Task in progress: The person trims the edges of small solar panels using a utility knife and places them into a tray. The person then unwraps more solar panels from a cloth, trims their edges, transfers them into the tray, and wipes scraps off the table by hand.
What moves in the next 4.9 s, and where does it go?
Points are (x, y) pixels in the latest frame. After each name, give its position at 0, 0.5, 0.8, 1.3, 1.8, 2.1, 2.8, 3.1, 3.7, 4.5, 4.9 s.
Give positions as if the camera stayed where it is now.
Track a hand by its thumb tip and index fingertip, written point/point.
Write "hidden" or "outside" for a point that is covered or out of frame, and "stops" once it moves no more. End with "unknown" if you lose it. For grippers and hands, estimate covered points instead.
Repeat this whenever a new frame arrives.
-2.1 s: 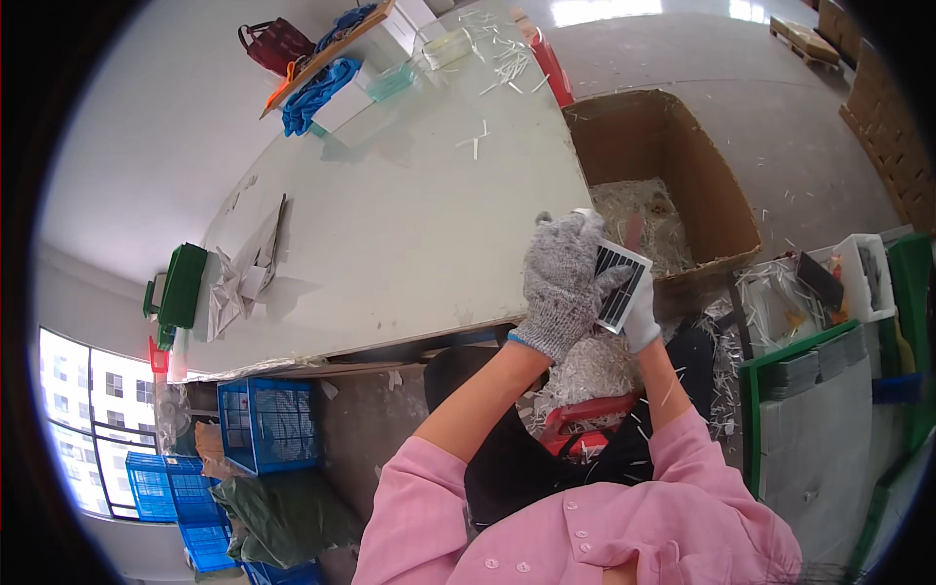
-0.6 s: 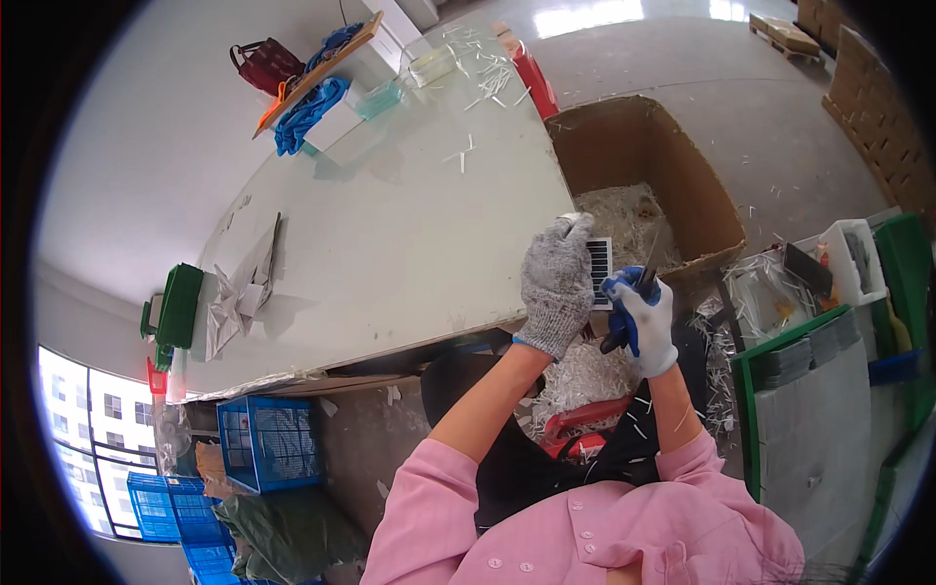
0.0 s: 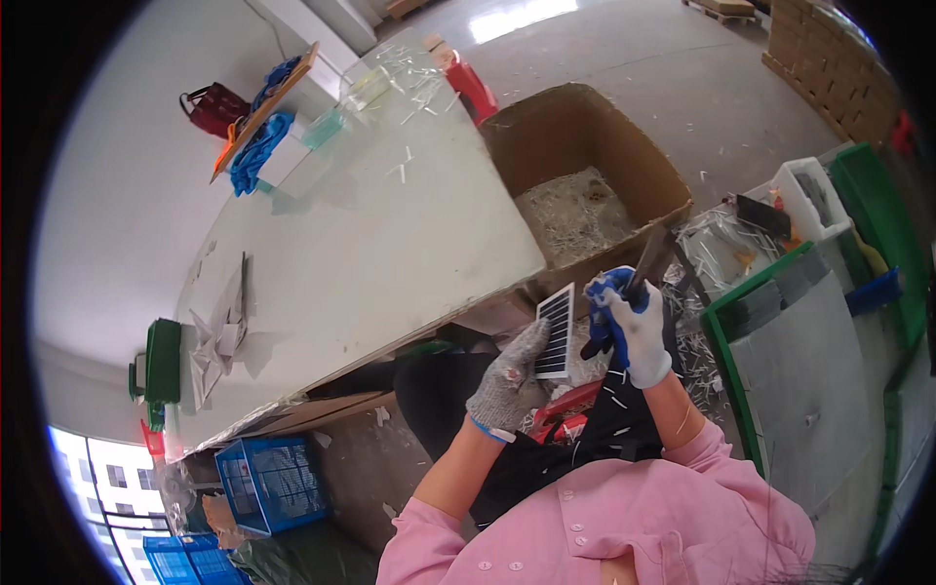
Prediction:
small solar panel: (553, 332) (575, 346) (568, 358) (534, 361) (502, 383) (474, 404) (622, 335) (747, 282) hidden hidden hidden
black utility knife: (629, 290) (614, 324) (633, 311) (578, 333) (470, 244) (441, 238) stops
left hand: (532, 322)/(556, 314) (568, 362)/(575, 347) (554, 373)/(553, 358) (523, 382)/(528, 361) (487, 379)/(487, 368) (457, 383)/(478, 373) (564, 403)/(581, 383) (554, 380)/(584, 382) (558, 385)/(585, 386) (565, 397)/(577, 396) (518, 395)/(521, 378)
right hand: (598, 294)/(593, 287) (592, 350)/(595, 308) (605, 322)/(606, 302) (556, 352)/(553, 326) (474, 257)/(445, 230) (440, 258)/(413, 225) (652, 337)/(628, 327) (760, 274)/(748, 263) (758, 272)/(757, 244) (735, 301)/(736, 274) (699, 308)/(700, 278)

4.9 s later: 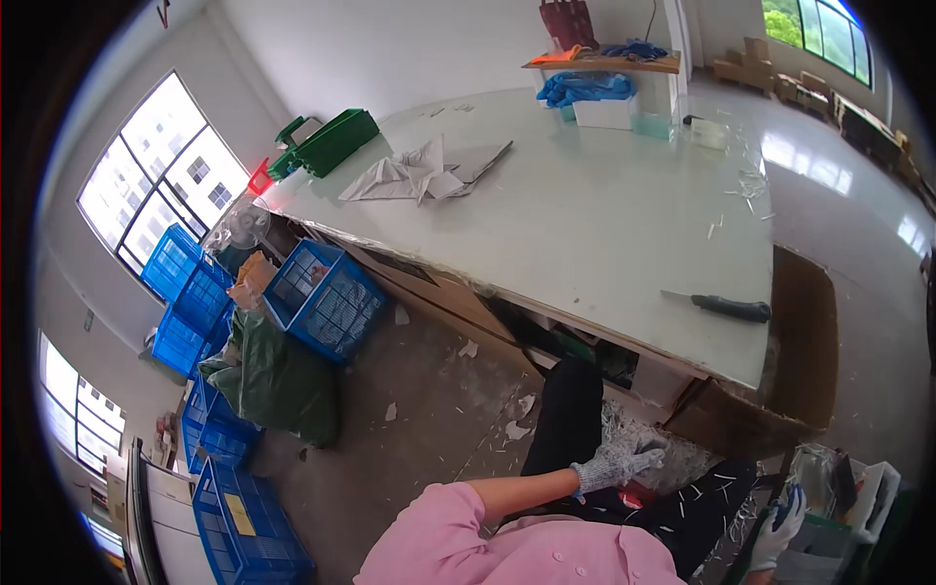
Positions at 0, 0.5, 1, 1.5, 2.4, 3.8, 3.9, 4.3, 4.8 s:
small solar panel: hidden hidden (450, 166) (461, 163) (740, 313) (764, 376) stops
black utility knife: (721, 306) (721, 306) (721, 306) (721, 306) (795, 400) (755, 411) (753, 411) (747, 408) (733, 420)
crumpled grey wrapping cloth: (427, 173) (427, 173) (436, 170) (455, 164) (483, 171) stops
left hand: (660, 450)/(667, 442) (493, 215)/(489, 205) (451, 192)/(440, 167) (455, 189)/(450, 183) (724, 319)/(731, 299) (765, 362)/(773, 344) (762, 367)/(771, 348) (753, 366)/(764, 342) (755, 360)/(773, 342)
right hand: (780, 507)/(797, 489) (768, 482)/(785, 463) (764, 482)/(776, 470) (814, 413)/(825, 397) (810, 397)/(797, 387) (734, 380)/(749, 377) (754, 357)/(751, 351) (742, 394)/(739, 389) (709, 421)/(721, 410)

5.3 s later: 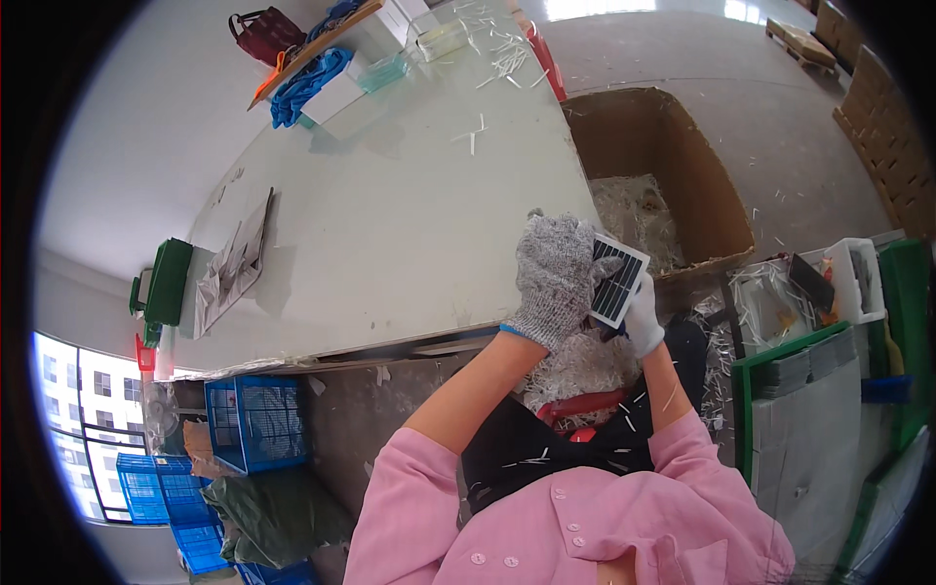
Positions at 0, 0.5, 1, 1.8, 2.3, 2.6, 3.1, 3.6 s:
small solar panel: (613, 279) (618, 275) (622, 268) (623, 272) (618, 269) (611, 273) (647, 328) (690, 405)
black utility knife: (611, 331) (605, 350) (637, 267) (631, 300) (628, 295) (636, 248) (702, 328) (715, 429)
left hand: (609, 260)/(604, 229) (618, 261)/(636, 234) (612, 253)/(617, 228) (616, 261)/(633, 236) (605, 253)/(616, 227) (608, 254)/(622, 227) (640, 344)/(646, 321) (689, 372)/(703, 367)
right hand: (619, 265)/(603, 260) (590, 348)/(588, 338) (595, 253)/(615, 242) (613, 299)/(612, 297) (601, 288)/(619, 269) (627, 236)/(613, 234) (680, 333)/(685, 304) (721, 416)/(718, 398)

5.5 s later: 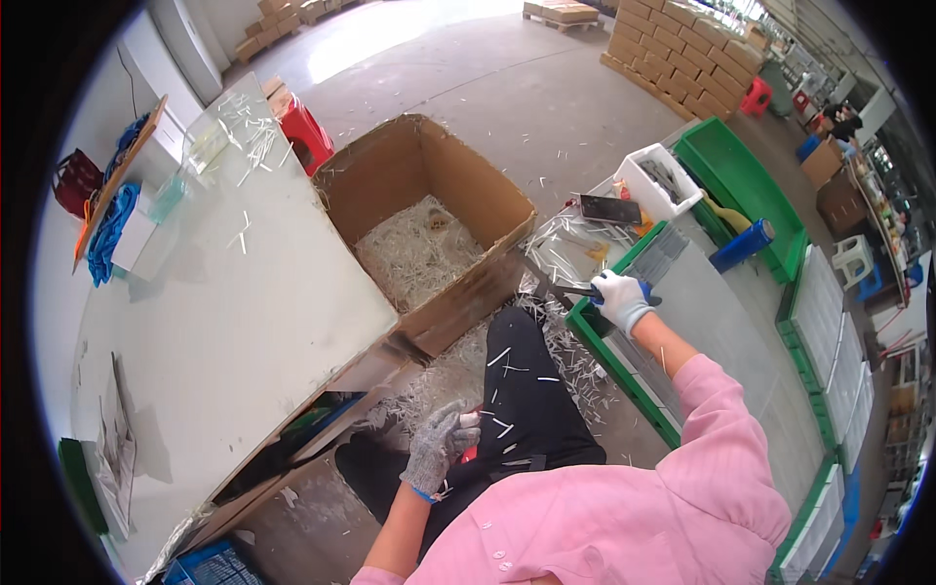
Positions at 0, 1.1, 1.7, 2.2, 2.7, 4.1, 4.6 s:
black utility knife: (600, 292) (296, 309) stops
left hand: (450, 417)/(461, 405) (286, 350)/(275, 327) (276, 330)/(267, 313) (274, 334)/(266, 317) (271, 333)/(260, 315) (267, 343)/(259, 327) (272, 338)/(256, 322)
right hand: (592, 302)/(597, 289) (475, 369)/(482, 332) (601, 324)/(592, 270) (600, 302)/(595, 273) (600, 295)/(608, 261) (640, 233)/(632, 220) (564, 313)/(557, 290)

